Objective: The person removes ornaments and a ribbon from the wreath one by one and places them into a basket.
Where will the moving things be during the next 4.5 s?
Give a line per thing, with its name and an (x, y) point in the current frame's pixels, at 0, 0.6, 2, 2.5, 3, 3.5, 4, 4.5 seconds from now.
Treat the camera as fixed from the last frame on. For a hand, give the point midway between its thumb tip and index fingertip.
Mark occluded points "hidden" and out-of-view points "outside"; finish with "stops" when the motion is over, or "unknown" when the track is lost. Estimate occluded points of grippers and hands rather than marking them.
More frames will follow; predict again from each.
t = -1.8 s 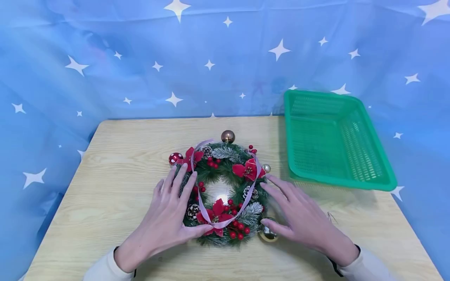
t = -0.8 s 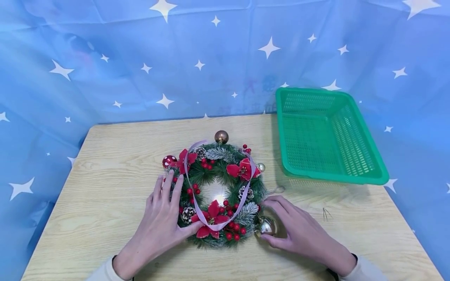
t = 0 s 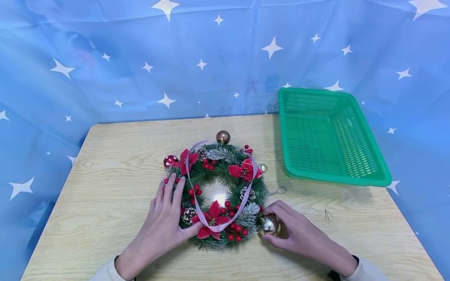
large silvery gold bauble: (271, 225) (273, 217) (296, 172) (311, 153) (312, 145) (309, 149) (306, 156) (306, 159)
right hand: (268, 227) (273, 219) (301, 172) (315, 152) (315, 144) (310, 149) (309, 156) (307, 159)

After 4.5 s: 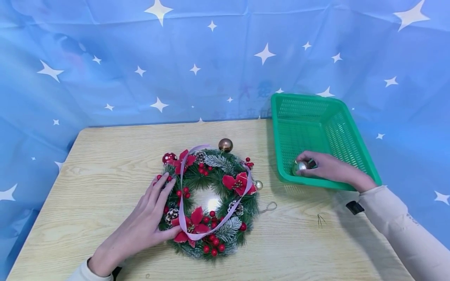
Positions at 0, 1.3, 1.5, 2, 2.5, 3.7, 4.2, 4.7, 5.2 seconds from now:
right hand: (301, 169) (300, 156) (296, 158) (279, 179) (261, 196) (244, 204) (242, 204) (236, 206) (238, 206)

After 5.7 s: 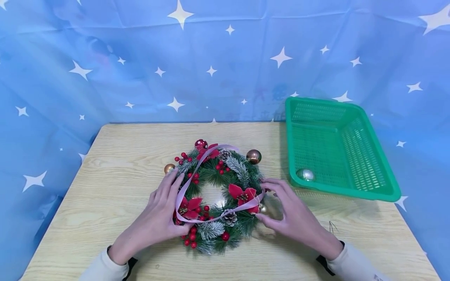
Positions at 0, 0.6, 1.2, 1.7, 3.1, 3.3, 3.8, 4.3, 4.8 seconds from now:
small pale gold bauble: (262, 208) (262, 208) (264, 207) (271, 192) (317, 159) (323, 158) (323, 160) (320, 170) (317, 173)
right hand: (265, 201) (266, 211) (268, 209) (275, 195) (322, 159) (327, 157) (326, 163) (324, 174) (322, 175)

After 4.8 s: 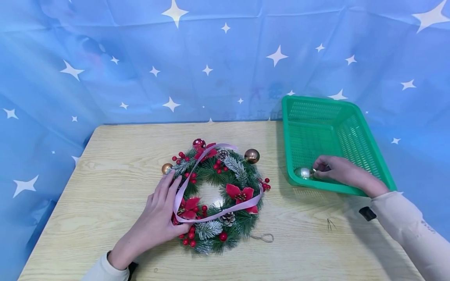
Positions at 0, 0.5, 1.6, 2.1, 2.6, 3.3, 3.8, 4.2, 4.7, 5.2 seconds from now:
right hand: (319, 173) (323, 169) (299, 171) (274, 196) (255, 200) (247, 201) (246, 207) (249, 205) (252, 195) (245, 197)

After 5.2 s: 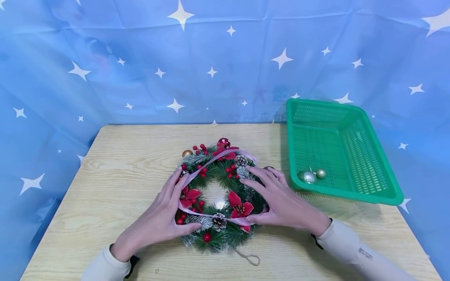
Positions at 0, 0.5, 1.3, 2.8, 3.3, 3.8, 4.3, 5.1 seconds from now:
shiny bronze bauble: (269, 170) (269, 170) hidden (271, 192) (279, 180) (302, 166) (320, 162) (326, 169)
right hand: (249, 200) (245, 206) (247, 207) (271, 192) (282, 178) (305, 165) (323, 160) (327, 168)

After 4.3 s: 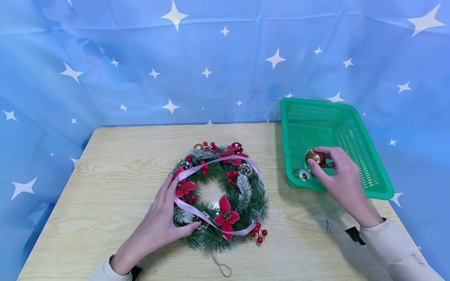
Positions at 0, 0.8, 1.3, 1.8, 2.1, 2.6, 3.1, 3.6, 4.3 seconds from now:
shiny bronze bauble: (315, 158) (320, 165) (322, 170) (319, 174) (318, 175) (318, 174) (315, 170) stops
right hand: (317, 157) (321, 165) (322, 171) (319, 175) (319, 175) (321, 169) (321, 158) (303, 161) (262, 198)

